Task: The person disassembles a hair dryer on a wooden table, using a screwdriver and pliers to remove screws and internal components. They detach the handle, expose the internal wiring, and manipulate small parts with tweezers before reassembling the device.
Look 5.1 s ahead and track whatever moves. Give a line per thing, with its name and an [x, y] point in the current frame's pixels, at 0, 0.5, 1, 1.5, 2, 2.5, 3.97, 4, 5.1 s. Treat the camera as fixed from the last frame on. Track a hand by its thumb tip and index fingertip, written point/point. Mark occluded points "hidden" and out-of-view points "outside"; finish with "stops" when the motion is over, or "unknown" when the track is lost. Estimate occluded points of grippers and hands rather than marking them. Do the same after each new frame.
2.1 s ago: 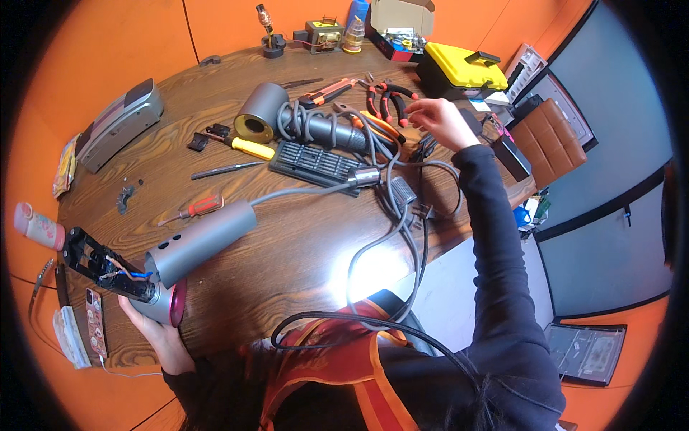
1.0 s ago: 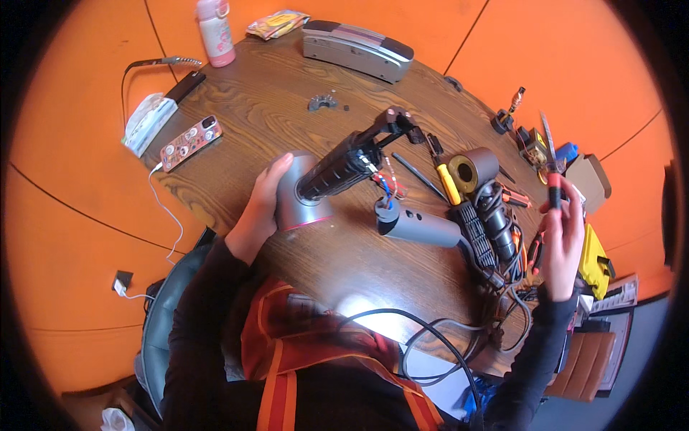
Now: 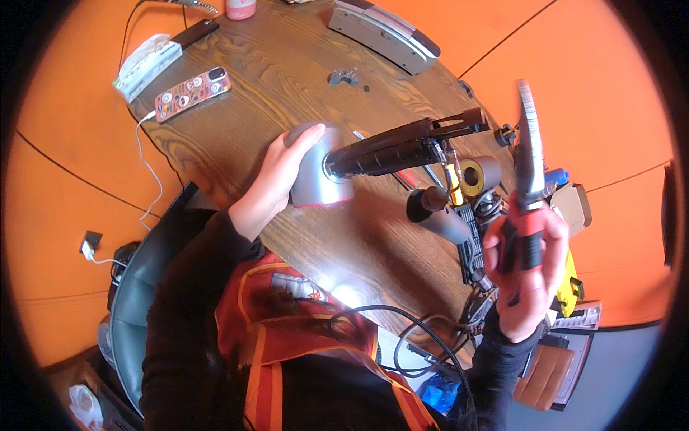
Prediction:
hair dryer body with pink ring and black inner handle: [350, 162] [350, 162] [346, 164] [343, 164] [346, 162] [354, 168] [354, 169] [353, 170] [337, 177]
red and black needle-nose pliers: [527, 205] [529, 203] [556, 189] [549, 187] [505, 192] [485, 177] [526, 191] [526, 191] [503, 196]
silver handle sleeve tube: [439, 217] [439, 217] [439, 217] [439, 217] [439, 217] [439, 217] [424, 229] [423, 229] [413, 237]
left hand: [318, 129]/[323, 134] [318, 130]/[322, 131] [310, 128]/[324, 134] [314, 131]/[323, 135] [312, 131]/[307, 126] [362, 189]/[359, 121] [390, 197]/[358, 132] [388, 195]/[356, 133] [356, 206]/[331, 141]
right hand: [521, 250]/[515, 195] [554, 250]/[521, 195] [570, 224]/[522, 181] [578, 238]/[525, 183] [551, 228]/[503, 192] [534, 214]/[488, 186] [567, 247]/[517, 189] [566, 246]/[518, 189] [548, 266]/[494, 202]

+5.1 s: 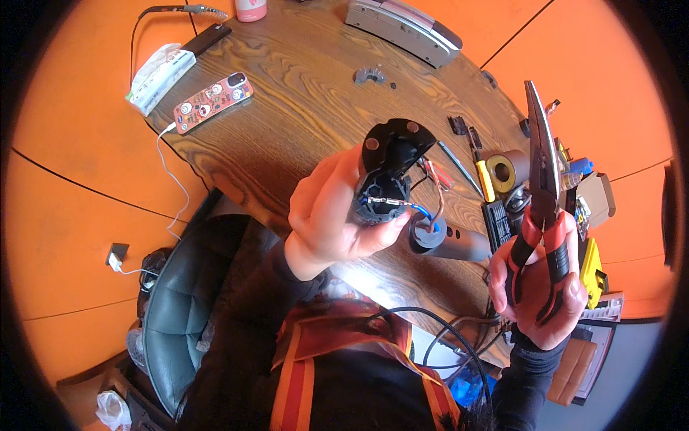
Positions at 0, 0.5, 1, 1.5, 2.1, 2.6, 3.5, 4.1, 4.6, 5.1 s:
hair dryer body with pink ring and black inner handle: [379, 189] [391, 179] [413, 175] [412, 182] [388, 177] [351, 181] [402, 213] [394, 245] [389, 252] [372, 254]
red and black needle-nose pliers: [544, 210] [525, 223] [520, 204] [535, 209] [609, 149] [541, 226] [541, 241] [541, 256] stops
silver handle sleeve tube: [452, 242] [458, 240] [462, 220] [469, 226] [461, 227] [448, 221] [486, 225] [439, 238] stops
left hand: [398, 216]/[371, 152] [416, 198]/[380, 139] [432, 196]/[403, 140] [428, 202]/[402, 152] [397, 185]/[377, 148] [377, 170]/[334, 115] [465, 249]/[486, 240] [448, 321]/[474, 323] [429, 326]/[449, 317] [347, 268]/[331, 229]
right hand: [581, 278]/[531, 208] [592, 287]/[521, 216] [597, 278]/[523, 211] [616, 264]/[533, 205] [634, 188]/[601, 155] [535, 233]/[542, 238] [557, 246]/[547, 234] [451, 328]/[463, 306] [437, 333]/[453, 306] [420, 343]/[442, 309]

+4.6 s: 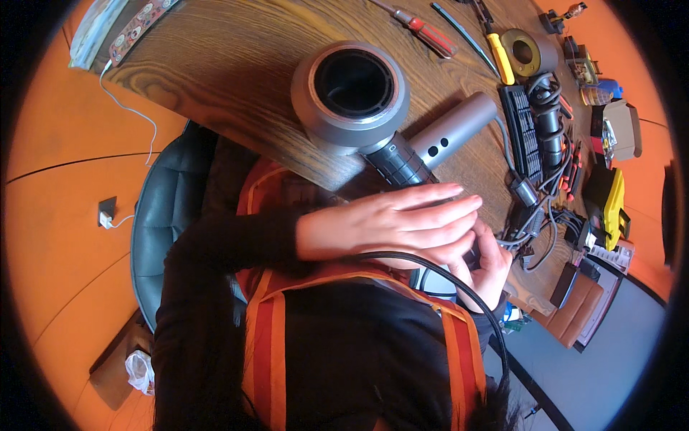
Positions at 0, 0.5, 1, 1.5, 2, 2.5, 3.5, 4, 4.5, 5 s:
hair dryer body with pink ring and black inner handle: [375, 140] [352, 143] [340, 167] [330, 120] [350, 103] [362, 88] [349, 84] [337, 93] [296, 110] [301, 99]
left hand: [431, 242]/[457, 232] [307, 162]/[259, 107] [324, 198]/[273, 65] [308, 125]/[242, 30] [372, 50]/outside [370, 41]/outside [391, 140]/[375, 109] [373, 138]/[381, 103] [356, 145]/[337, 92] [354, 142]/[360, 55]
right hand: [441, 252]/[463, 216] [419, 264]/[449, 219] [419, 267]/[439, 220] [415, 250]/[435, 190] [405, 218]/[427, 160] [424, 201]/[444, 145] [421, 216]/[422, 164] [401, 225]/[424, 162] [395, 232]/[427, 166] [409, 211]/[450, 145]

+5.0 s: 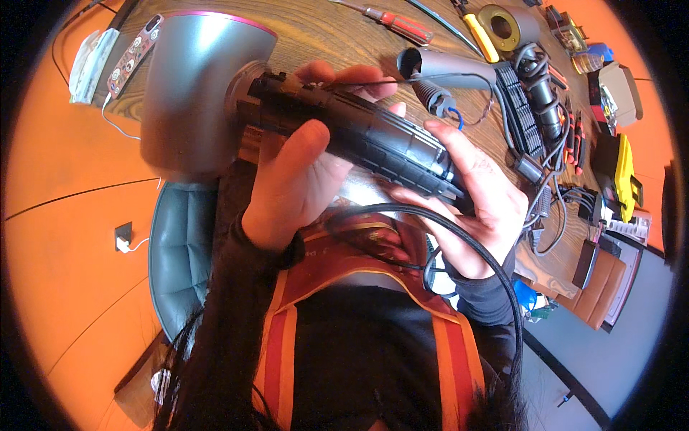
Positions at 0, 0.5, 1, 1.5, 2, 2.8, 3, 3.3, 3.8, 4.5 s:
hair dryer body with pink ring and black inner handle: [274, 106] [258, 133] [256, 139] [267, 146] [287, 161] [288, 136] [293, 124] [278, 126] [238, 113] [267, 93]
left hand: [319, 135]/[325, 56] [393, 207]/[375, 109] [400, 214]/[386, 127] [398, 185]/[379, 101] [402, 218]/[404, 125] [400, 186]/[382, 107] [399, 173]/[371, 99] [343, 129]/[359, 105] [304, 107]/[311, 78] [338, 94]/[330, 68]
right hand: [399, 199]/[428, 126] [418, 191]/[440, 125] [410, 204]/[432, 147] [429, 184]/[439, 141] [436, 184]/[459, 146] [439, 177]/[461, 140] [447, 170]/[473, 150] [443, 170]/[440, 167] [477, 133]/[460, 104] [423, 124]/[412, 112]

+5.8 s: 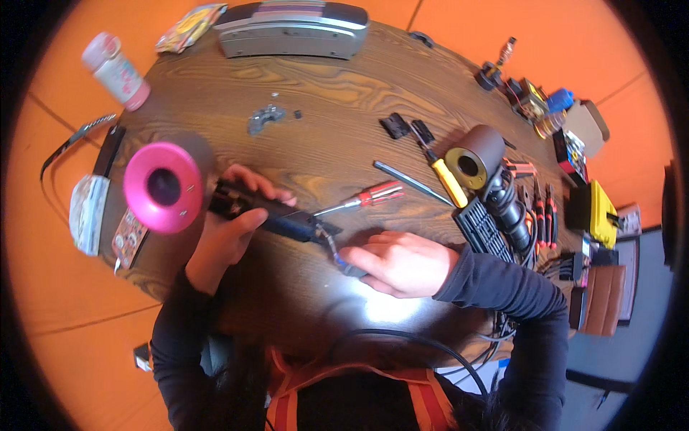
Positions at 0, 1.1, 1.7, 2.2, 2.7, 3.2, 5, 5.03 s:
hair dryer body with pink ring and black inner handle: [221, 197] [242, 182] [241, 187] [257, 159] [251, 168] [256, 165] stops
curved black plastic switch cover: [394, 126] hidden [393, 128] [278, 129] [293, 146] [277, 166] [294, 151] [293, 149]
left hand: [265, 216]/[250, 186] [279, 209]/[274, 183] [276, 222]/[272, 186] [288, 191]/[288, 152] [288, 198]/[287, 168] [296, 206]/[294, 156] [279, 193]/[295, 162] [279, 192]/[295, 162]
right hand: [370, 277]/[348, 256] [311, 116]/[305, 104] [397, 130]/[399, 118] [283, 112]/[270, 103] [299, 145]/[273, 108] [294, 188]/[264, 134] [303, 144]/[282, 123] [303, 142]/[283, 121]

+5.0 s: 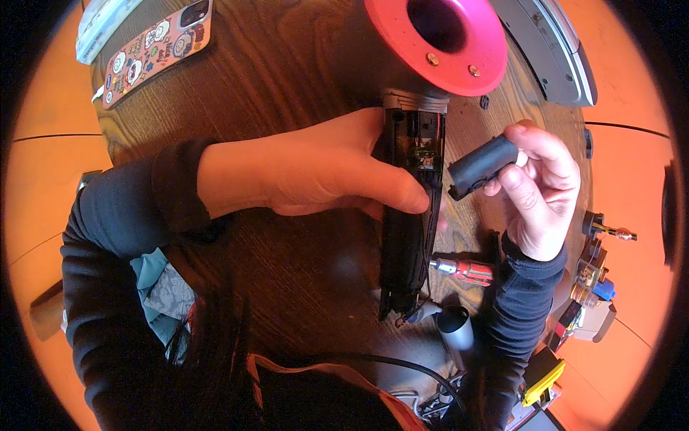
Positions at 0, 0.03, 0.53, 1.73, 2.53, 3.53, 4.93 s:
curved black plastic switch cover: [481, 167] [485, 165] [457, 166] [431, 148] [547, 143] [436, 161] [423, 139]
left hand: [429, 212]/[447, 157] [430, 211]/[448, 158] [429, 218]/[448, 156] [434, 187]/[449, 155] [441, 190]/[442, 154] [428, 244]/[446, 178] [437, 181]/[439, 144]
right hand: [504, 179]/[511, 127] [509, 179]/[515, 129] [476, 166]/[478, 136] [433, 196]/[459, 138] [587, 145]/[534, 96] [473, 166]/[455, 166] [442, 170]/[447, 106]

